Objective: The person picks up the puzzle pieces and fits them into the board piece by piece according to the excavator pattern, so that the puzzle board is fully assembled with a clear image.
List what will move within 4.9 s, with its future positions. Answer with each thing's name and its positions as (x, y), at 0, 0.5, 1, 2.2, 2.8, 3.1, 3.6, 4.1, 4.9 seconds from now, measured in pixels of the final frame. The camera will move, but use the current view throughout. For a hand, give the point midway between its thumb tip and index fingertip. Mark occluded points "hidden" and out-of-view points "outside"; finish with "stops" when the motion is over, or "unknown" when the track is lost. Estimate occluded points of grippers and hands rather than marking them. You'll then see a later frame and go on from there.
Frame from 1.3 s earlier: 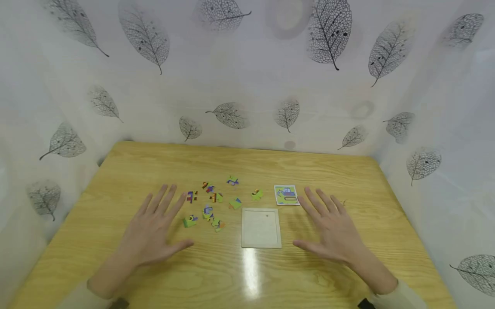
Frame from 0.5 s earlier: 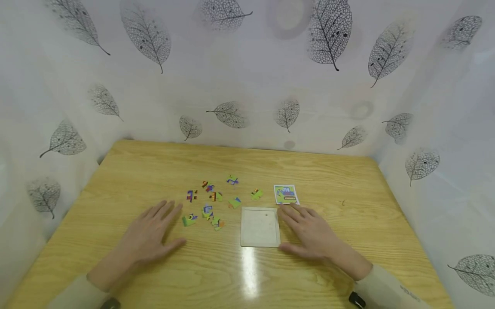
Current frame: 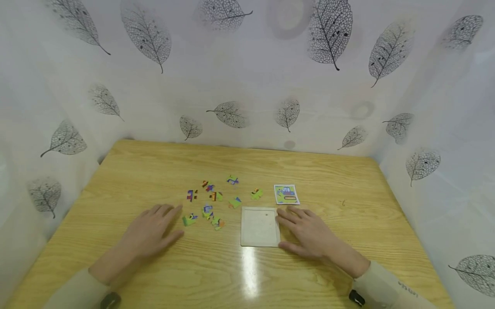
green corner puzzle piece with excavator arm: (189, 219) (189, 219) (190, 219) (187, 219) (186, 217) (185, 216) (188, 214) (215, 214) (244, 217)
left hand: (182, 218) (184, 223) (184, 219) (184, 219) (186, 220) (185, 219) (186, 216) (212, 212) (243, 213)

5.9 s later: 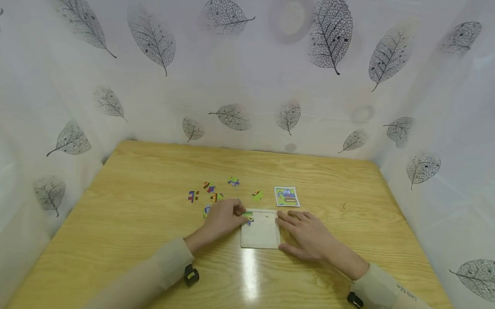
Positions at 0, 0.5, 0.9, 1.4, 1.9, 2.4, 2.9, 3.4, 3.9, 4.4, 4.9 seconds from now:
left hand: (247, 218) (248, 219) (248, 218) (248, 218) (236, 209) (204, 207) (207, 216) (199, 214) stops

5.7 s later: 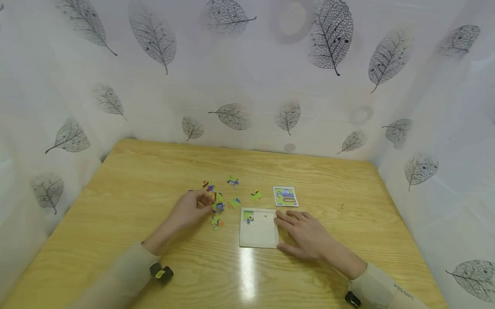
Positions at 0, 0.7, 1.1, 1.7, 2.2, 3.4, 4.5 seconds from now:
puzzle piece with blue cab window: (217, 207) (250, 213) (257, 216) stops
left hand: (212, 206) (244, 212) (252, 215) (254, 215) (256, 219) (255, 218) (232, 183)

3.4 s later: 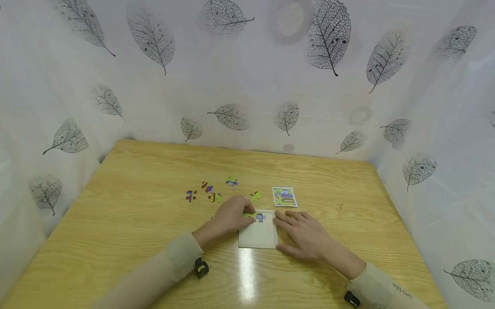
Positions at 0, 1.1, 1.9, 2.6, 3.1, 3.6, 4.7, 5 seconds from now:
green and purple corner puzzle piece: (231, 181) (233, 181) (233, 181) (235, 184) (238, 183) (253, 200) (268, 215) (269, 215)
left hand: (254, 219) (230, 184) (231, 181) (233, 184) (237, 185) (249, 202) (265, 214) (266, 214)

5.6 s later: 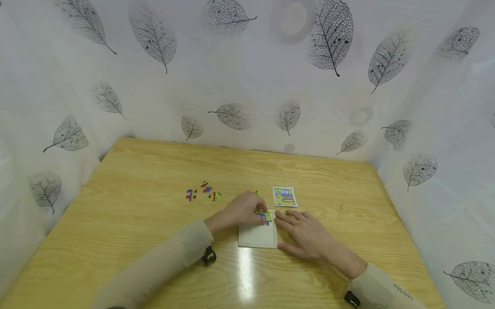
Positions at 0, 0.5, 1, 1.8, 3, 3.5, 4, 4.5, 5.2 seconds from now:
left hand: (266, 218) (266, 219) (266, 219) (233, 211) (214, 223) (213, 225) (215, 227) (204, 224) (206, 225)

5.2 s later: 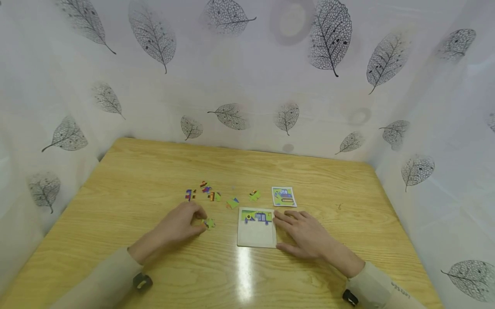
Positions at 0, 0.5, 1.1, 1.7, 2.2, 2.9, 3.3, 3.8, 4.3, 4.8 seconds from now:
green puzzle piece with orange patch: (210, 224) (215, 224) (235, 226) (247, 225) stops
left hand: (205, 225) (210, 223) (230, 224) (243, 224) (243, 224) (244, 225) (243, 224) (243, 224) (239, 223) (225, 208)

